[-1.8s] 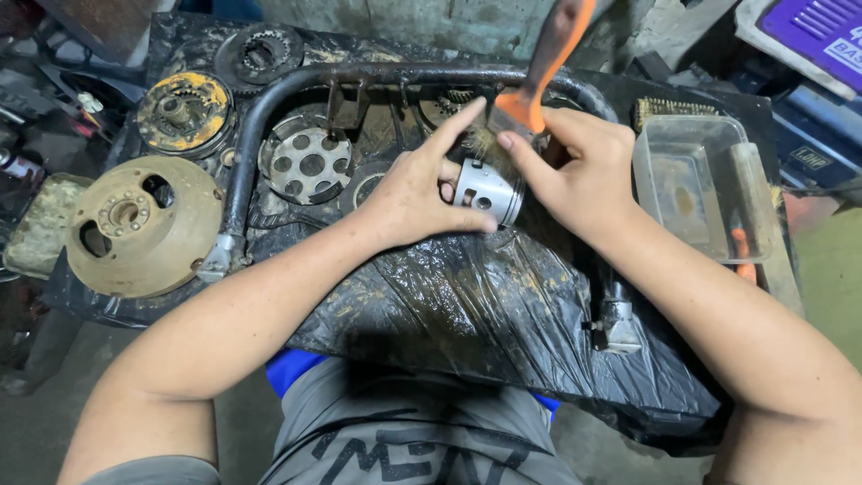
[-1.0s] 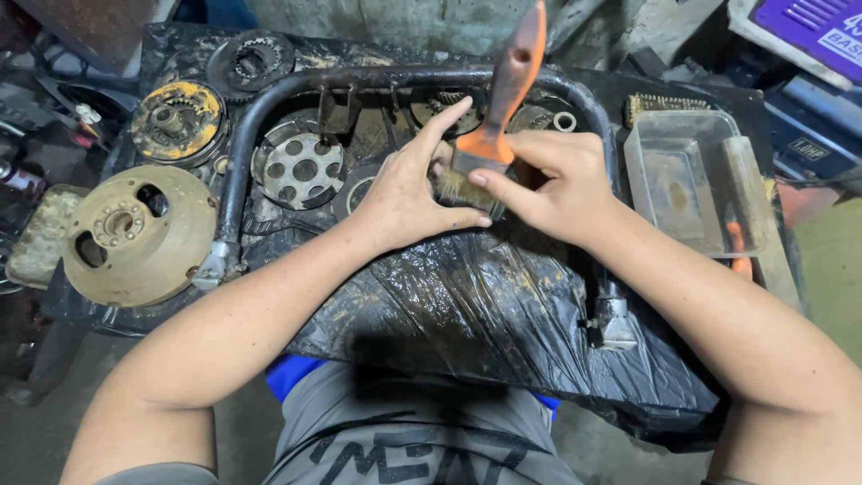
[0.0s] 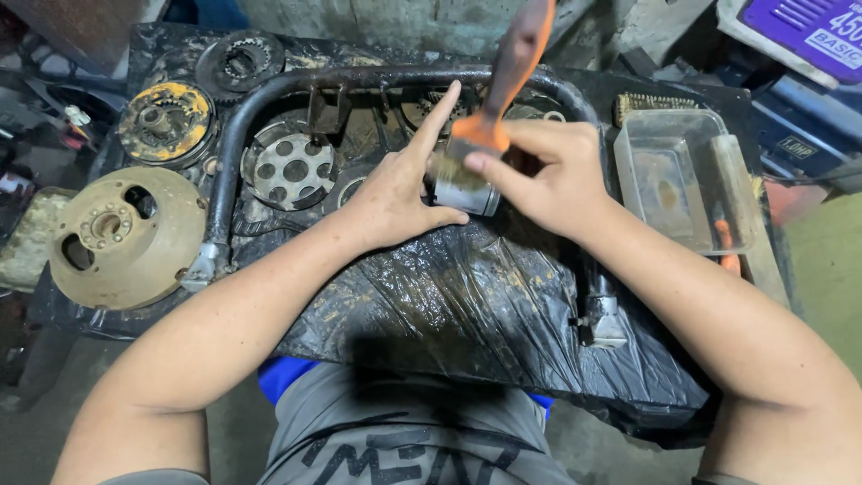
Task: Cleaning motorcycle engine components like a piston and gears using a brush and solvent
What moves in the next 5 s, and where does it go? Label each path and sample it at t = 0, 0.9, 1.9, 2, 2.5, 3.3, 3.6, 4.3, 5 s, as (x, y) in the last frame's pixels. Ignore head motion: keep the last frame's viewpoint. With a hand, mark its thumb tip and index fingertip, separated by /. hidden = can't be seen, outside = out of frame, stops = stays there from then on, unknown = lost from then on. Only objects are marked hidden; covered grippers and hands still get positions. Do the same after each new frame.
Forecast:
orange-handled paintbrush: (493, 105) (505, 88) (508, 89) (493, 110) (494, 109) (506, 88) (489, 114) (491, 115) (508, 83)
left hand: (468, 224)/(453, 82) (471, 185)/(441, 96) (472, 229)/(459, 102) (478, 222)/(464, 106) (469, 222)/(456, 89) (470, 207)/(448, 79) (477, 233)/(471, 99) (481, 206)/(463, 90) (477, 243)/(463, 91)
right hand: (470, 157)/(473, 145) (478, 134)/(490, 119) (480, 143)/(490, 130) (466, 166)/(474, 153) (468, 164)/(467, 140) (483, 135)/(490, 105) (462, 163)/(481, 156) (469, 162)/(473, 147) (485, 132)/(490, 119)

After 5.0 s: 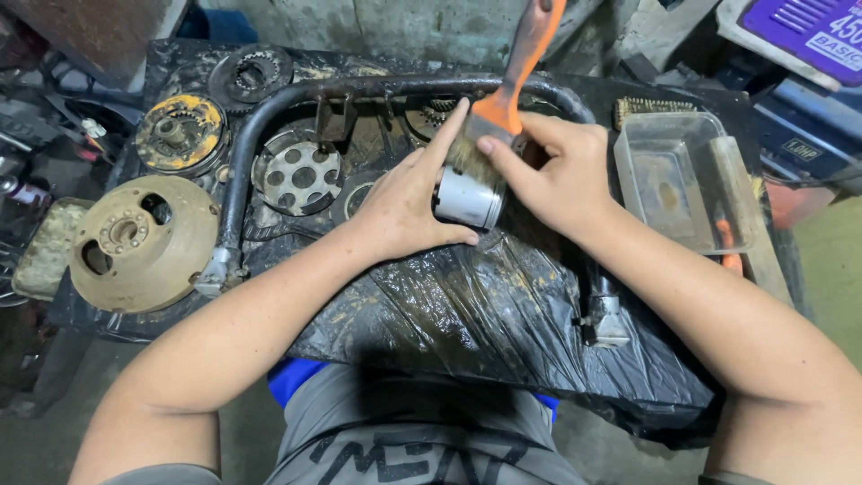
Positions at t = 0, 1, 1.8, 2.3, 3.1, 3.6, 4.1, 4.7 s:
orange-handled paintbrush: (508, 92) (513, 87) (502, 94) (513, 83) (485, 120) (497, 102) (491, 106) (507, 92)
left hand: (480, 247)/(465, 100) (471, 235)/(464, 96) (476, 221)/(446, 89) (490, 244)/(437, 87) (484, 211)/(436, 81) (471, 214)/(455, 97) (485, 212)/(462, 95) (475, 226)/(461, 98)
right hand: (486, 139)/(491, 127) (490, 135)/(497, 132) (479, 144)/(476, 122) (493, 129)/(493, 110) (467, 179)/(470, 156) (470, 152)/(484, 147) (471, 157)/(476, 138) (479, 147)/(488, 130)

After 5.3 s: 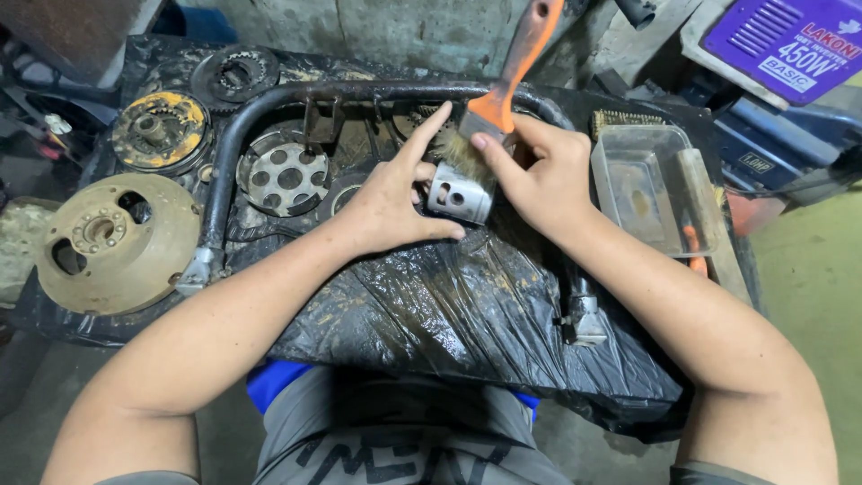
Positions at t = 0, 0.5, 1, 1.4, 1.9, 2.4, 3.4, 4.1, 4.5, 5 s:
silver metal piston: (461, 195) (464, 192) (457, 191) (458, 195) (459, 192) (457, 185) (450, 182) (413, 172) (224, 33) (182, 31)
orange-handled paintbrush: (502, 92) (501, 101) (491, 101) (487, 108) (491, 98) (505, 90) (508, 95) (531, 82) (529, 86) (525, 91)
left hand: (466, 239)/(451, 103) (462, 217)/(451, 112) (453, 222)/(452, 102) (465, 221)/(446, 106) (460, 209)/(446, 101) (458, 221)/(444, 161) (457, 216)/(442, 150) (406, 210)/(416, 143) (198, 27)/(218, 1) (220, 24)/outside
right hand: (478, 139)/(487, 124) (473, 144)/(484, 127) (463, 152)/(471, 128) (458, 156)/(467, 138) (466, 147)/(477, 130) (480, 133)/(488, 123) (481, 130)/(487, 127) (509, 122)/(510, 116) (502, 127)/(506, 119) (498, 131)/(500, 114)

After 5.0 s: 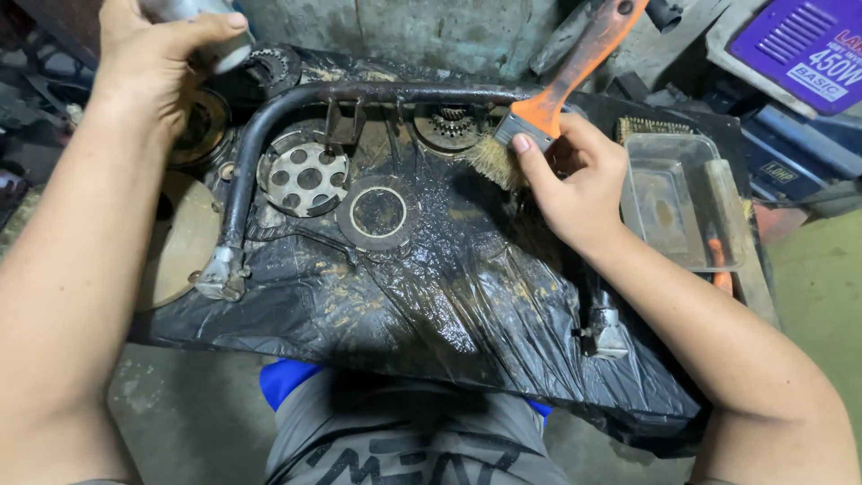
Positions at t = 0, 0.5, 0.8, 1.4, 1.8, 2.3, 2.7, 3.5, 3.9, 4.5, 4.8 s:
silver metal piston: (205, 27) (224, 38) (233, 44) (236, 44) (233, 47) stops
orange-handled paintbrush: (552, 97) (550, 103) (655, 80) (737, 109) (714, 128) (557, 30) (423, 18) (389, 67) outside (457, 29) (546, 16)
left hand: (244, 20)/outside (272, 52)/(224, 4) (279, 64)/(235, 16) (281, 79)/(242, 13) (293, 64)/(277, 17) (348, 93)/(354, 77) (350, 87)/(352, 86) (339, 92)/(336, 91) (336, 87)/(349, 79) stops
right hand: (523, 138)/(525, 120) (521, 144)/(526, 132) (582, 92)/(614, 79) (695, 124)/(719, 151) (674, 151)/(697, 170) (525, 28)/(525, 59) (399, 7)/(410, 43) (353, 65)/(349, 65) (500, 18)/(517, 28) (440, 31)/(462, 49) (507, 20)/(535, 52)

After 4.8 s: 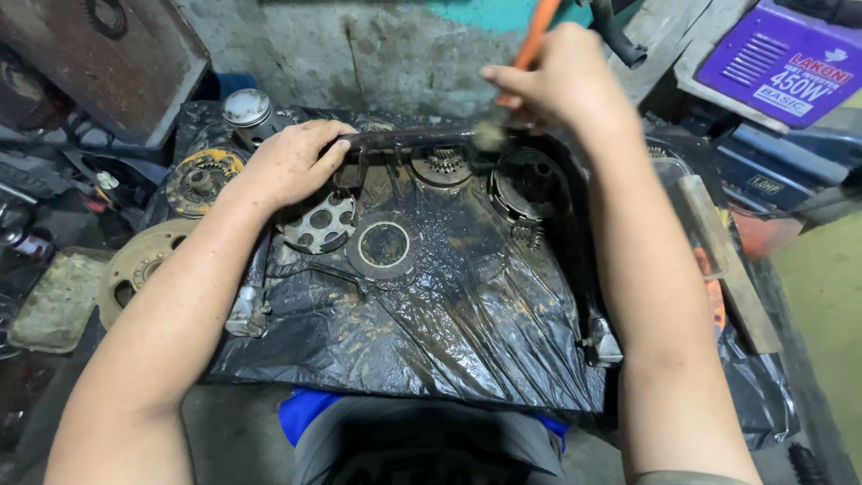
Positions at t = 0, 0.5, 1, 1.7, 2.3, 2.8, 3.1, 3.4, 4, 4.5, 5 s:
orange-handled paintbrush: (519, 70) (596, 114) (614, 83) (609, 161) (617, 107) (659, 218) (635, 148) (636, 242) (626, 140) (620, 88) (363, 85)
left hand: (345, 144)/(353, 133) (345, 144)/(356, 135) (345, 144)/(355, 135) (345, 145)/(356, 135) (348, 146)/(357, 136) (348, 147)/(357, 137) (348, 147)/(357, 135) (347, 146)/(357, 137) (348, 147)/(356, 134) (348, 147)/(356, 135) (307, 96)/(330, 102)
right hand: (486, 76)/(512, 99) (579, 131)/(601, 147) (584, 104)/(614, 116) (590, 188)/(624, 192) (587, 128)/(593, 127) (645, 247)/(620, 254) (620, 176)/(606, 155) (623, 283)/(611, 285) (627, 169)/(598, 139) (590, 92)/(598, 100) (375, 112)/(374, 108)

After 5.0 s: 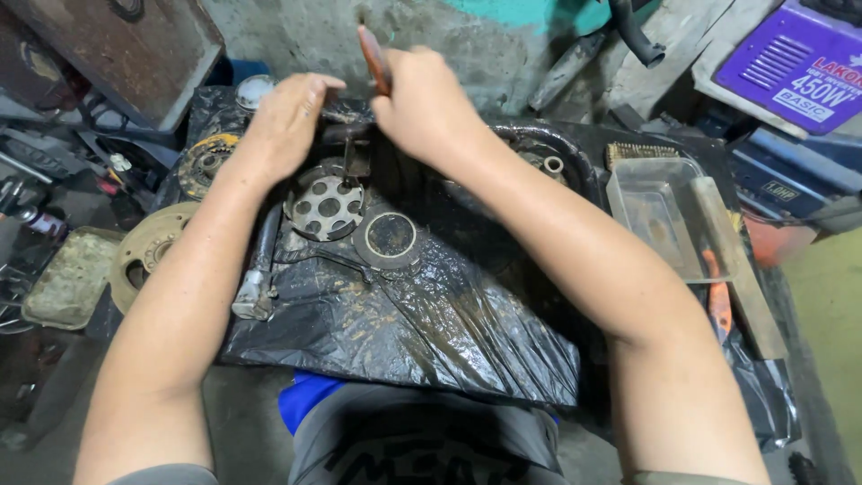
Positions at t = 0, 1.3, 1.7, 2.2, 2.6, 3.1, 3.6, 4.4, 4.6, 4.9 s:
orange-handled paintbrush: (377, 73) (309, 94) (264, 212) (272, 168) (266, 182) (351, 70) (263, 169) (375, 67) (426, 23) (359, 96)
left hand: (321, 82)/(343, 90) (241, 141)/(259, 70) (253, 128)/(260, 70) (267, 146)/(260, 71) (256, 134)/(258, 69) (269, 139)/(257, 71) (265, 152)/(259, 72) (262, 139)/(260, 73) (267, 140)/(259, 71) (272, 143)/(259, 72)
right hand: (388, 101)/(387, 97) (299, 109)/(315, 110) (243, 245)/(225, 237) (273, 176)/(252, 180) (253, 207)/(238, 204) (395, 89)/(384, 88) (249, 170)/(258, 172) (365, 90)/(380, 73) (453, 66)/(452, 52) (360, 115)/(373, 116)

